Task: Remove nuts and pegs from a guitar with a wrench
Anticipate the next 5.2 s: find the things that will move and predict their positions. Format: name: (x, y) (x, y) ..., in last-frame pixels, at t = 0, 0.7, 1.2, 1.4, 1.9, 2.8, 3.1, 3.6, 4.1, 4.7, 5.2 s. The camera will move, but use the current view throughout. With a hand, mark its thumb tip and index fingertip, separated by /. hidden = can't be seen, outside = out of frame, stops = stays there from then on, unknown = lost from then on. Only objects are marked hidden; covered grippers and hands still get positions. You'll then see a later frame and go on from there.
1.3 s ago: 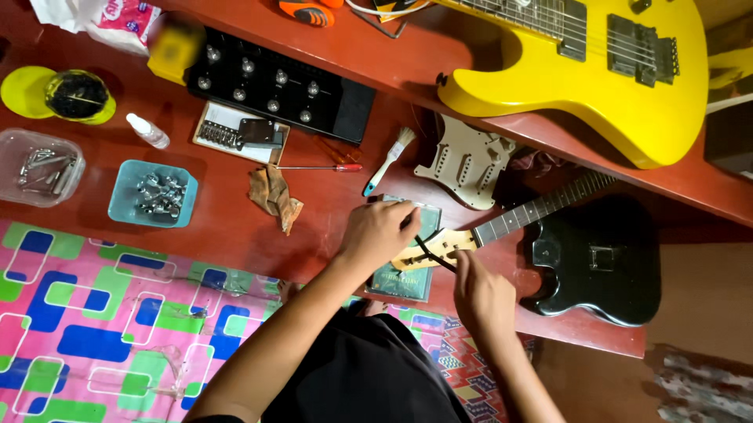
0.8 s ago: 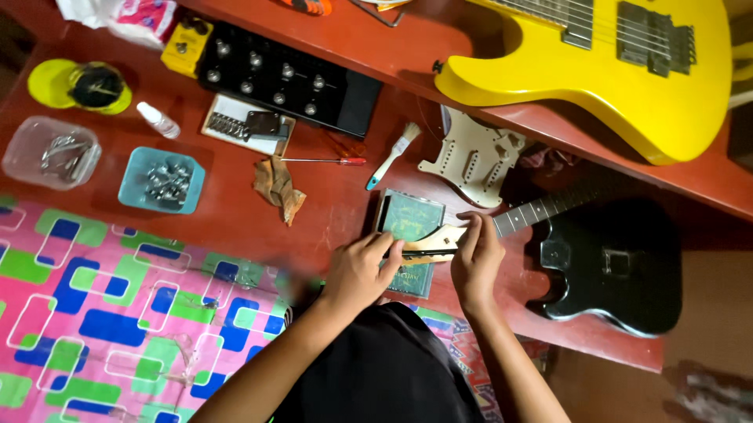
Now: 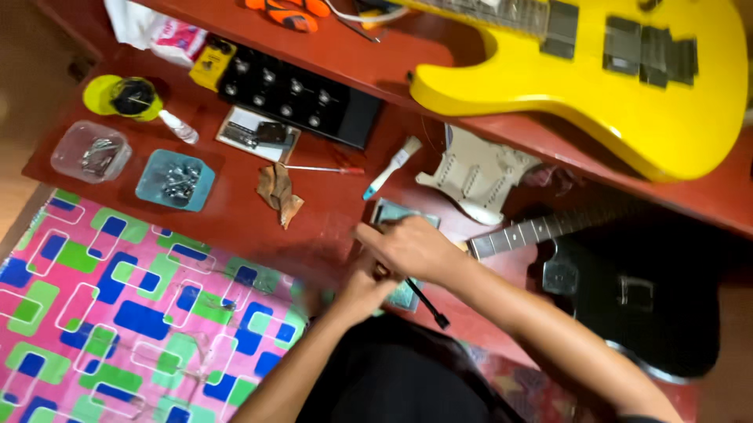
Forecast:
black Y-shaped socket wrench: (406, 282) (395, 262) (396, 278) (395, 272) (402, 260) (370, 233) (360, 224) (326, 204) (331, 217) stops
left hand: (407, 276)/(399, 266) (378, 231)/(363, 266) (391, 274)/(374, 268) (393, 258)/(391, 249) (409, 245)/(392, 250) (391, 275)/(386, 269) (373, 227)/(378, 222) (321, 214)/(320, 209) (326, 221)/(327, 214) (377, 263)/(390, 249) (397, 262)/(399, 256)
right hand: (366, 248)/(371, 243) (439, 257)/(441, 244) (369, 225)/(372, 213) (372, 219)/(380, 202) (433, 257)/(433, 271) (366, 246)/(363, 237) (483, 259)/(479, 249) (381, 266)/(390, 265) (381, 268)/(385, 259) (402, 285)/(407, 271) (389, 278)/(412, 264)

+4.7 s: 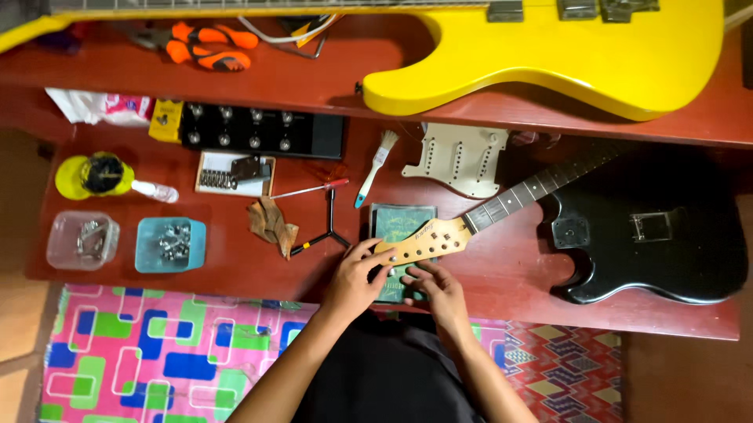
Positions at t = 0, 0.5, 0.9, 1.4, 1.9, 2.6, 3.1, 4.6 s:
left hand: (387, 266)/(396, 250) (406, 262)/(407, 256) (421, 260)/(409, 258) (407, 262)/(410, 259) (406, 268)/(417, 261) (418, 260)/(401, 253) (398, 266)/(393, 265) (387, 244)/(395, 253)
right hand: (417, 281)/(419, 264) (403, 278)/(421, 256) (396, 277)/(397, 264) (403, 276)/(397, 264) (404, 273)/(397, 263) (390, 278)/(387, 270) (394, 278)/(390, 270) (388, 269)/(390, 251)

